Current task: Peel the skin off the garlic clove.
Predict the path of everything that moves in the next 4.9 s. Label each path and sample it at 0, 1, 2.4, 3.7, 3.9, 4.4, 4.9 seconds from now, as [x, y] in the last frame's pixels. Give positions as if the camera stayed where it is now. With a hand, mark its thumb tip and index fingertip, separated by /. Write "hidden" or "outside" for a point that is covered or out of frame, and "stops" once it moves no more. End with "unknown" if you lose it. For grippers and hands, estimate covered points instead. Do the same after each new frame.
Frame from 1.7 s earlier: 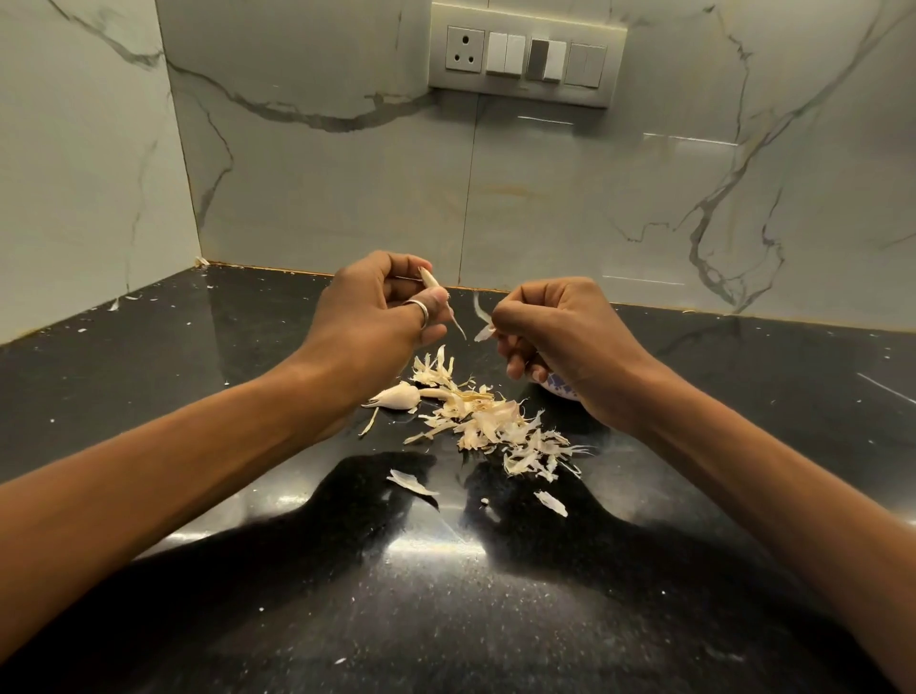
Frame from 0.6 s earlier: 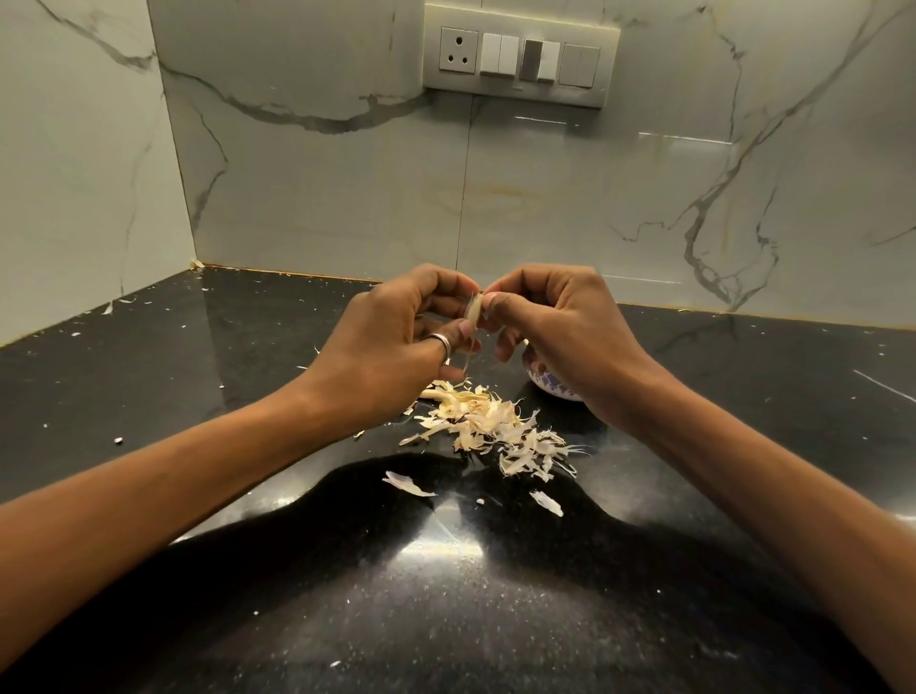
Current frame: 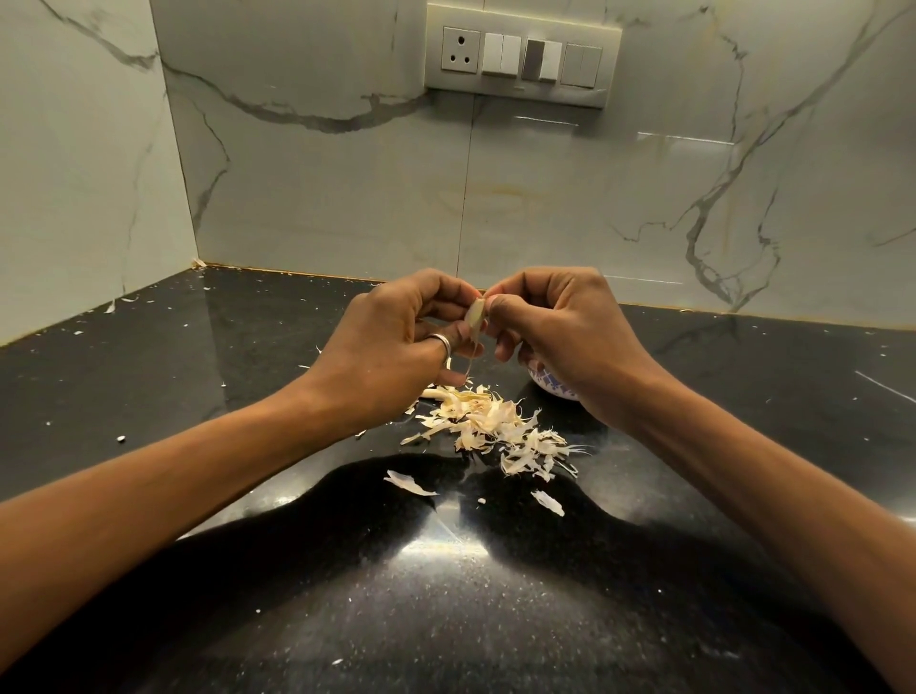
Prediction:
garlic clove: [475, 312] [462, 299] [453, 303] [467, 308] [470, 309] [473, 319] [464, 306]
left hand: [464, 338]/[476, 309] [466, 322]/[474, 284] [452, 320]/[462, 288] [463, 336]/[471, 305] [465, 338]/[474, 307] [466, 346]/[482, 307] [465, 331]/[476, 290]

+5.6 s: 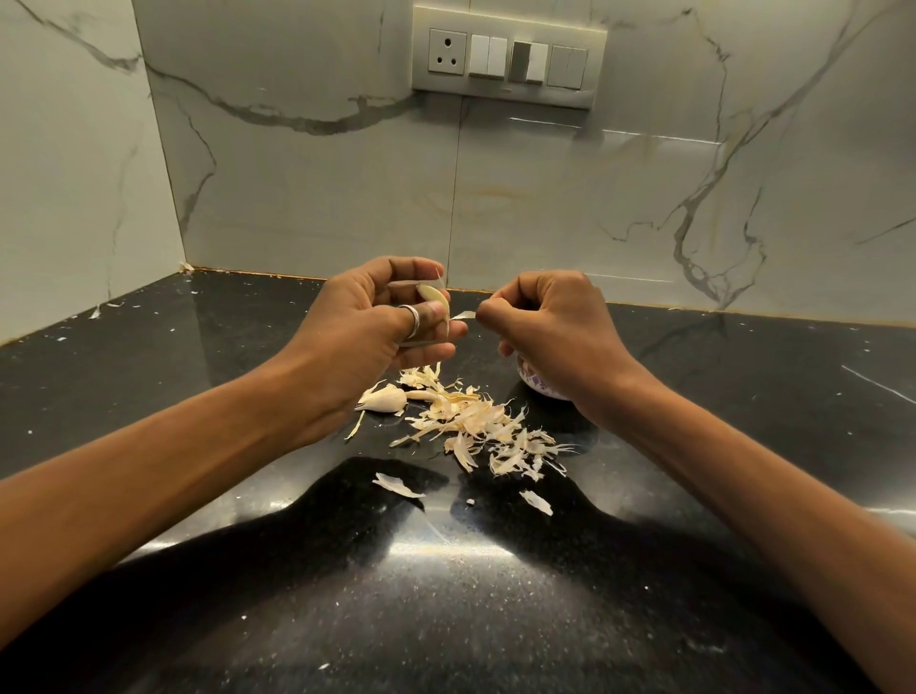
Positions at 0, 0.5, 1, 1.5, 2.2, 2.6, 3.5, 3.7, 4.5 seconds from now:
garlic clove: [432, 295] [449, 307] [446, 306] [457, 312] [455, 329] [457, 337] [462, 310] [459, 318] [475, 302]
left hand: [437, 310]/[444, 275] [442, 308]/[458, 292] [440, 305]/[444, 291] [443, 313]/[453, 304] [448, 344]/[463, 309] [453, 363]/[462, 318] [462, 340]/[455, 293] [451, 325]/[456, 291] [444, 319]/[449, 324]
right hand: [477, 304]/[489, 328] [491, 301]/[498, 326] [461, 319]/[463, 328] [467, 313]/[472, 324] [481, 298]/[487, 311] [492, 304]/[499, 320] [465, 325]/[456, 324] [459, 328]/[450, 327] [481, 316]/[474, 317]

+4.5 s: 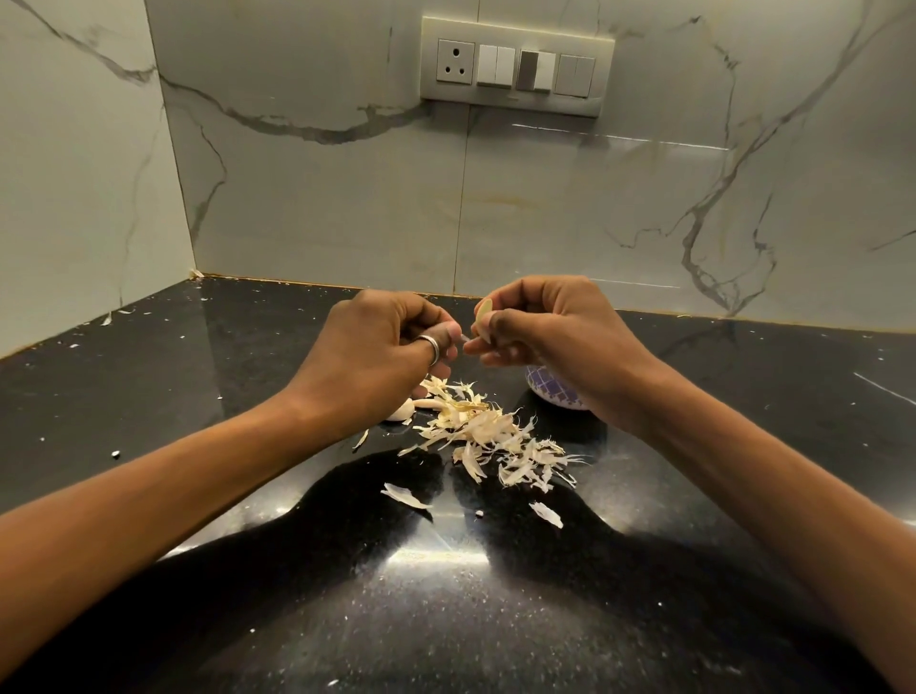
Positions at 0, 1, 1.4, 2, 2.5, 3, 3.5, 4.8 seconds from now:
slender garlic clove: [429, 403] [429, 403] [429, 403] [429, 403] [443, 372] [454, 353] [455, 354] [445, 356]
left hand: [453, 328]/[457, 333] [440, 335]/[412, 335] [419, 335]/[417, 338] [402, 326]/[419, 326] [417, 334]/[431, 324] [453, 376]/[449, 340] [470, 385]/[456, 360] [452, 372]/[460, 338]
right hand: [490, 325]/[482, 325] [576, 324]/[554, 328] [548, 323]/[539, 312] [427, 401]/[413, 387] [446, 365]/[435, 359] [460, 345]/[447, 343] [471, 332]/[460, 333] [493, 343]/[476, 350]

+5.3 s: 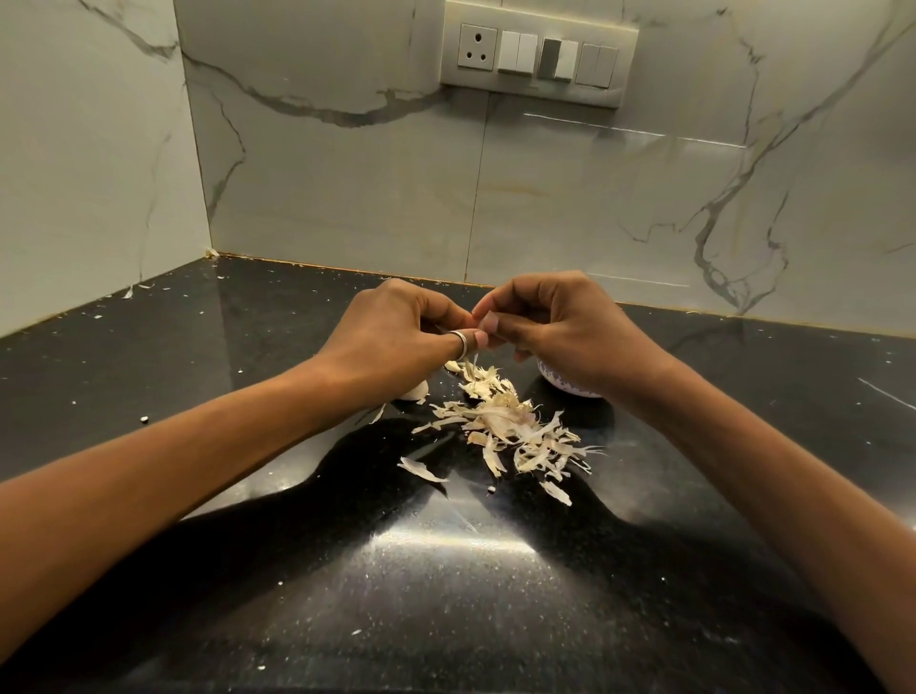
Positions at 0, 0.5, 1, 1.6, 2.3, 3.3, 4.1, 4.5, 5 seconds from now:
slender garlic clove: [478, 332] [476, 325] [474, 324] [474, 319] [473, 314] [473, 302] [483, 322] [489, 327] [491, 319]
left hand: [493, 332]/[485, 330] [492, 331]/[489, 332] [479, 331]/[485, 341] [464, 333]/[478, 343] [470, 332]/[482, 329] [476, 312]/[478, 334] [475, 326]/[480, 332] stops
right hand: [486, 325]/[475, 322] [485, 319]/[475, 314] [485, 315]/[472, 315] [484, 309]/[475, 311] [486, 309]/[474, 315] [493, 309]/[500, 327] [499, 314]/[491, 324] [507, 314]/[494, 329] [509, 312]/[497, 324]

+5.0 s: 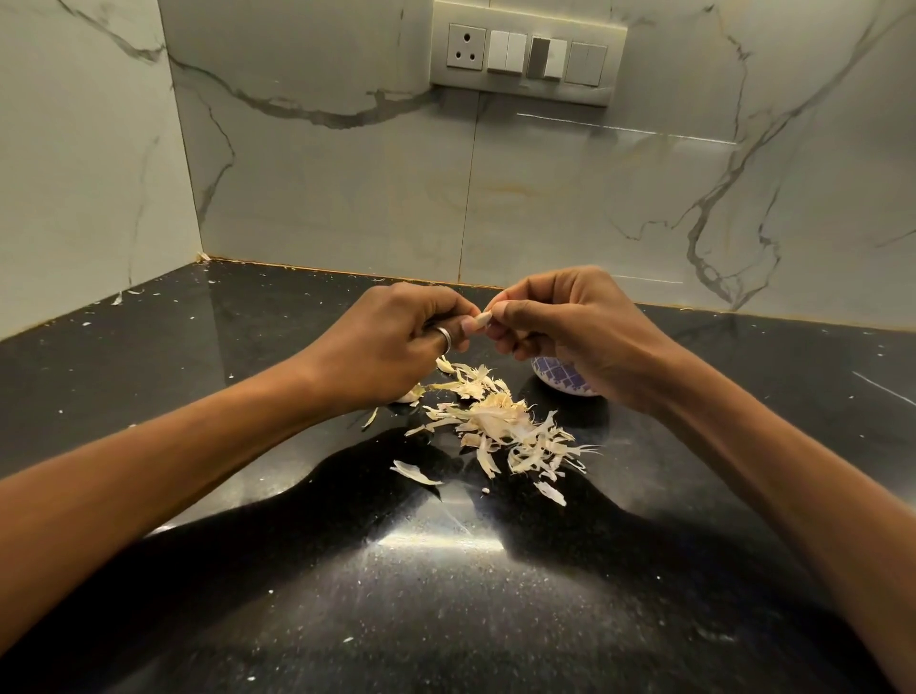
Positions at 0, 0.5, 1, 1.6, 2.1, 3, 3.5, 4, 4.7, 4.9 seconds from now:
slender garlic clove: [482, 319] [477, 331] [474, 332] [478, 314] [472, 316] [460, 302] [462, 303] [473, 309] [472, 315] [474, 318]
left hand: [472, 323]/[480, 335] [472, 332]/[477, 345] [463, 334]/[476, 341] [468, 320]/[467, 297] [468, 322]/[477, 302] [457, 303]/[464, 292] [462, 308]/[468, 295] [471, 319]/[473, 299] [471, 323]/[480, 303] [471, 327]/[481, 311]
right hand: [501, 312]/[489, 325] [493, 322]/[483, 338] [492, 325]/[478, 345] [495, 309]/[483, 333] [486, 311]/[473, 335] [506, 312]/[498, 327] [484, 308]/[483, 303] [479, 315]/[473, 316] [479, 319]/[471, 326] [483, 313]/[475, 328]

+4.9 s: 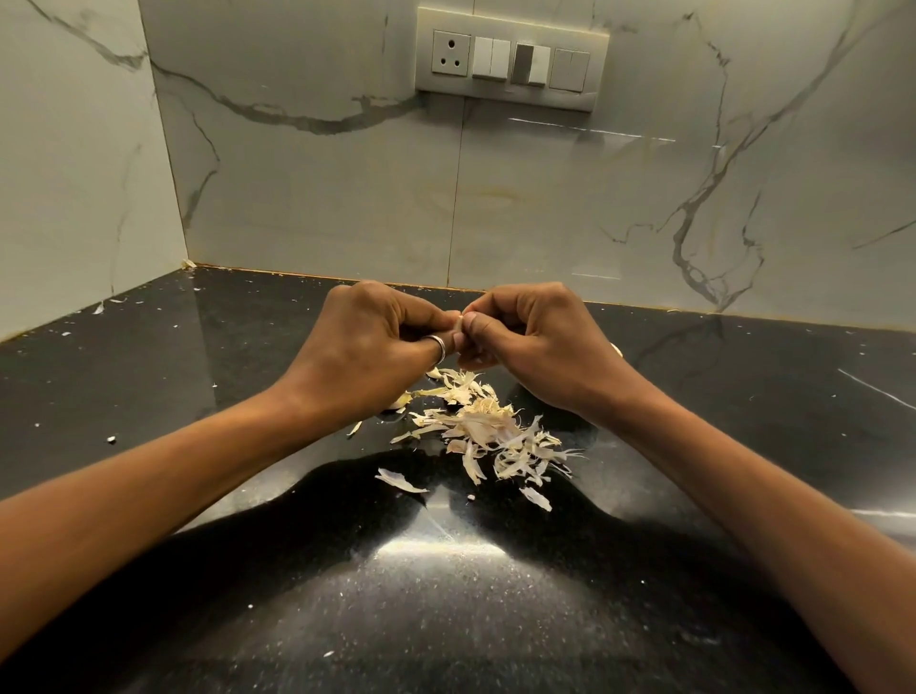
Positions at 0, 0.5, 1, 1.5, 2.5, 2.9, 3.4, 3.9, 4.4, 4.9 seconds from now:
slender garlic clove: [459, 323] [460, 324] [461, 325] [461, 322] [445, 291] [446, 291] [454, 302] stops
left hand: [455, 333]/[465, 317] [458, 335]/[471, 310] [451, 335]/[464, 316] [453, 332]/[463, 311] [441, 307]/[448, 295] [445, 308]/[449, 294] [453, 316]/[453, 298] stops
right hand: [468, 319]/[461, 334] [468, 325]/[462, 335] [470, 318]/[460, 337] [470, 317]/[459, 336] [473, 331]/[477, 346] [483, 323]/[479, 320] [483, 299]/[472, 306] [486, 291]/[477, 316] [501, 292]/[497, 334] [463, 313]/[459, 317]

